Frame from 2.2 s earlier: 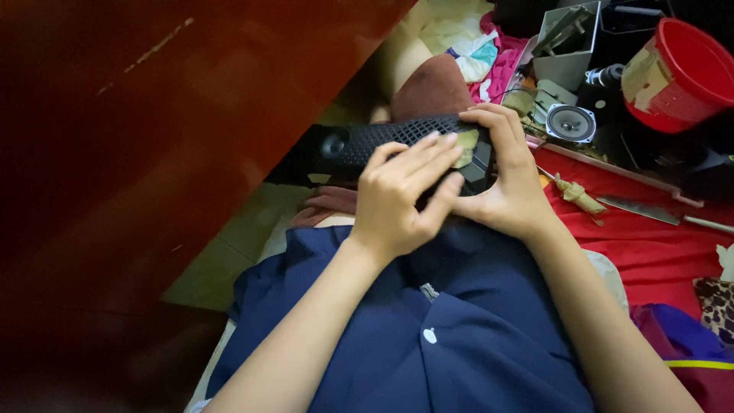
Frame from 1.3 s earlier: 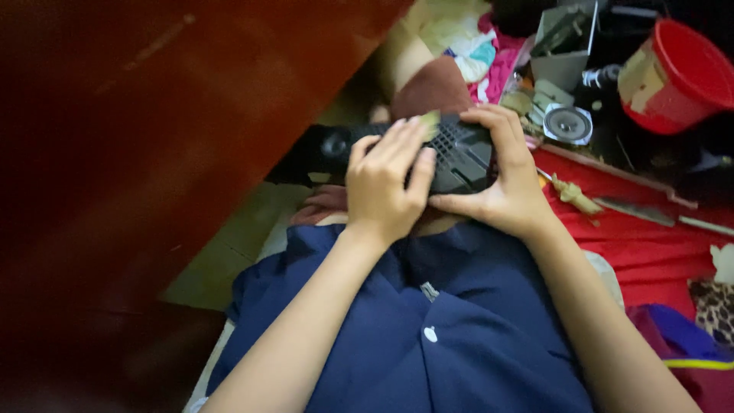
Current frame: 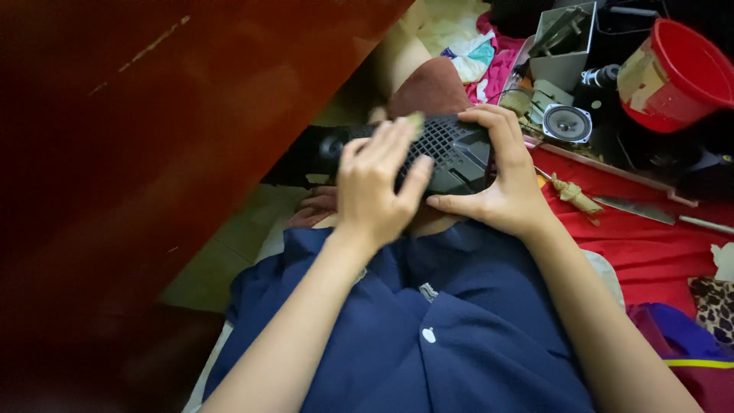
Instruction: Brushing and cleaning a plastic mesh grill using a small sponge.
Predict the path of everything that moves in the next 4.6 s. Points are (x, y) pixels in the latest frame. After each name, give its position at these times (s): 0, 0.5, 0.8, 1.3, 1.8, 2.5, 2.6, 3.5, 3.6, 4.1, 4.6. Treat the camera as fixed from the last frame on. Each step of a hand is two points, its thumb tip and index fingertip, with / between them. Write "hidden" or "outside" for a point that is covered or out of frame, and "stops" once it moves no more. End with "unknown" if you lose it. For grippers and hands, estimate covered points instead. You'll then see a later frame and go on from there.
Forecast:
small yellow sponge: (413, 124) (459, 126) (419, 119) (444, 121) (435, 116) (447, 121) (434, 116) (417, 130) (423, 135) (437, 142) (440, 142)
left hand: (431, 160)/(417, 122) (472, 172)/(461, 122) (450, 166)/(425, 118) (484, 203)/(455, 134) (460, 169)/(441, 121) (469, 155)/(450, 128) (462, 151)/(439, 118) (435, 161)/(423, 136) (440, 170)/(430, 140) (460, 197)/(443, 150) (465, 199)/(445, 151)
right hand: (427, 204)/(459, 116) (434, 187)/(472, 91) (428, 198)/(453, 119) (428, 200)/(454, 109) (429, 196)/(463, 96) (430, 191)/(469, 96) (431, 192)/(469, 95) (427, 201)/(466, 97) stops

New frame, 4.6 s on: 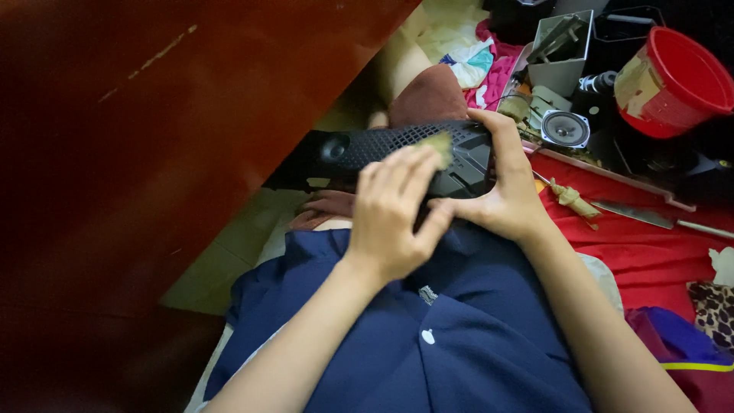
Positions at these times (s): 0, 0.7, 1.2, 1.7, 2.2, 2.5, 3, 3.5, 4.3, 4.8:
black plastic mesh grill: (343, 153) (348, 151) (464, 142) (477, 158) (425, 159) (480, 163) (485, 164) (468, 156) stops
small yellow sponge: (437, 148) (406, 142) (425, 133) (456, 152) (431, 145) (395, 138) (396, 142) (368, 137) (378, 147) (353, 155)
left hand: (462, 205)/(442, 157) (443, 193)/(415, 146) (447, 197)/(425, 140) (474, 229)/(461, 160) (416, 201)/(386, 140) (406, 201)/(377, 139) (409, 203)/(384, 142) (325, 146)/(342, 150) (324, 148)/(347, 154) (323, 153)/(342, 159)
right hand: (426, 209)/(467, 105) (439, 203)/(476, 111) (584, 195)/(614, 81) (479, 164)/(482, 121) (436, 164)/(429, 143) (395, 153)/(390, 136) (401, 159)/(393, 144) (358, 165)/(362, 139) (373, 172)/(374, 151) (354, 190)/(344, 165)

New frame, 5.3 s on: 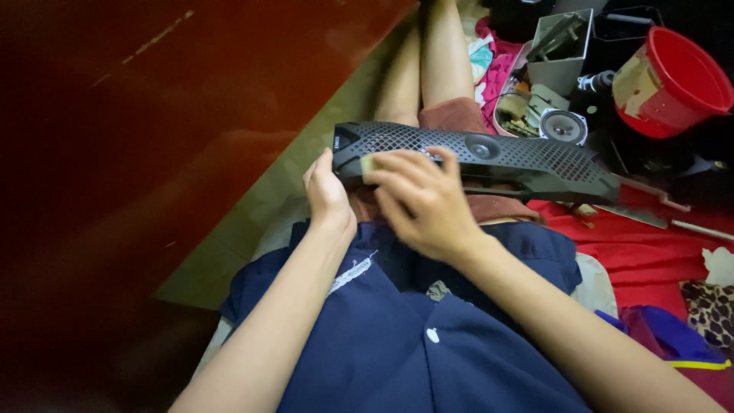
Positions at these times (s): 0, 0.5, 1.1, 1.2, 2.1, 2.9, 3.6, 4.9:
black plastic mesh grill: (477, 156) (474, 154) (477, 158) (479, 157) (479, 157) (476, 156) (496, 155) (503, 154)
small yellow sponge: (369, 168) (354, 133) (350, 122) (344, 122) (355, 135) (388, 142) (427, 143) (423, 151)
right hand: (378, 189)/(365, 176) (355, 156)/(350, 144) (347, 140)/(347, 129) (344, 143)/(338, 130) (362, 153)/(351, 147) (383, 186)/(381, 144) (407, 189)/(423, 141) (411, 190)/(421, 153)

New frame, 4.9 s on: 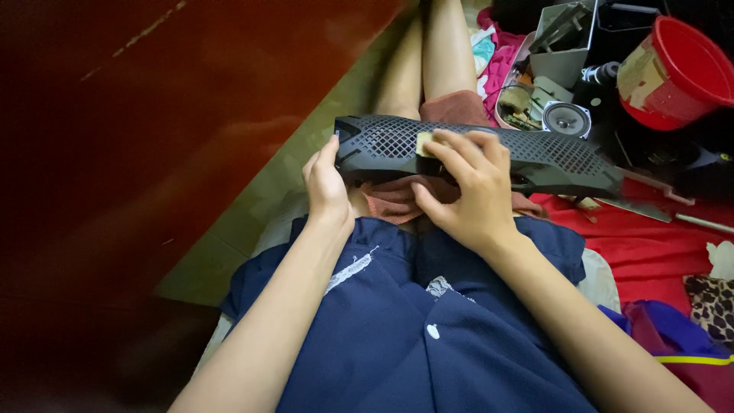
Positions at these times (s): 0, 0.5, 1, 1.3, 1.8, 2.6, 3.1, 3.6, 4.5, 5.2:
black plastic mesh grill: (507, 148) (496, 146) (485, 145) (487, 146) (484, 146) (486, 144) (484, 143) (483, 149) (490, 142) (482, 148)
small yellow sponge: (427, 143) (418, 133) (406, 142) (415, 135) (422, 134) (405, 152) (400, 148) (395, 146) (407, 129) (388, 135)
left hand: (331, 134)/(345, 144) (334, 133)/(346, 142) (332, 133)/(344, 144) (332, 133)/(344, 144) (332, 133)/(346, 143) (332, 135)/(345, 147) (332, 134)/(344, 144) (333, 134)/(345, 145) (332, 137)/(344, 143) (316, 139)/(331, 145)
right hand: (414, 183)/(424, 145) (411, 196)/(416, 131) (415, 195)/(405, 145) (415, 190)/(415, 137) (417, 191)/(421, 135) (403, 196)/(406, 152) (410, 191)/(400, 150) (399, 202)/(397, 147) (409, 193)/(401, 139) (388, 208)/(380, 135)

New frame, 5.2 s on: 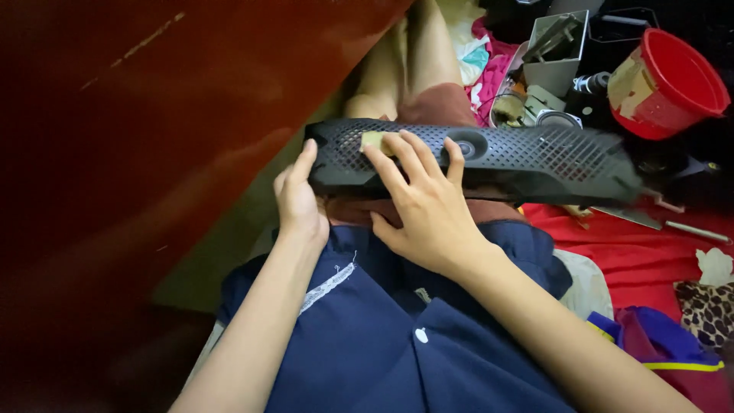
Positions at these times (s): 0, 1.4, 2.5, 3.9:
small yellow sponge: (376, 143) (390, 144) (388, 161) (403, 145)
left hand: (305, 148)/(321, 154) (330, 138)/(331, 160) (335, 143)/(333, 163) (335, 142)/(333, 162)
right hand: (378, 216)/(369, 144) (394, 207)/(388, 143) (389, 200)/(388, 145) (393, 206)/(395, 148)

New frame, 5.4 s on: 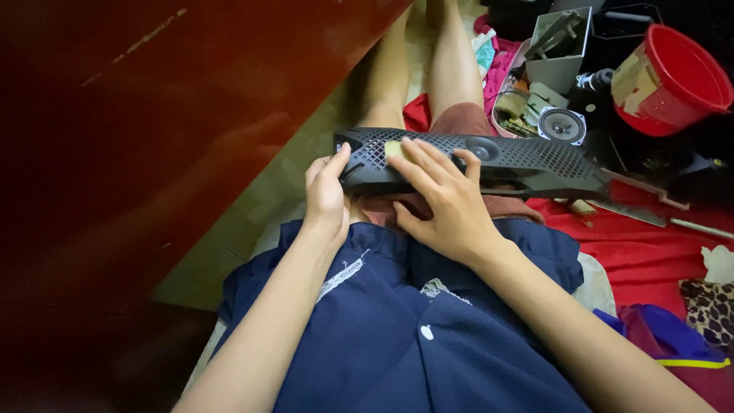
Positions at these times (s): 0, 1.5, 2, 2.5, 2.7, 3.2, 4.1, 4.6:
small yellow sponge: (396, 151) (392, 153) (406, 147) (346, 161) (355, 165) (381, 153) (384, 139) (393, 144)
left hand: (345, 140)/(341, 158) (345, 139)/(342, 158) (344, 142)/(342, 161) (324, 134)/(352, 147) (323, 136)/(350, 148) (329, 137)/(351, 143) (339, 140)/(352, 153) (336, 142)/(347, 151)
right hand: (397, 206)/(388, 156) (390, 205)/(390, 152) (397, 197)/(402, 149) (379, 192)/(347, 160) (371, 197)/(351, 166) (385, 160)/(379, 159) (384, 158)/(379, 138) (395, 166)/(389, 143)

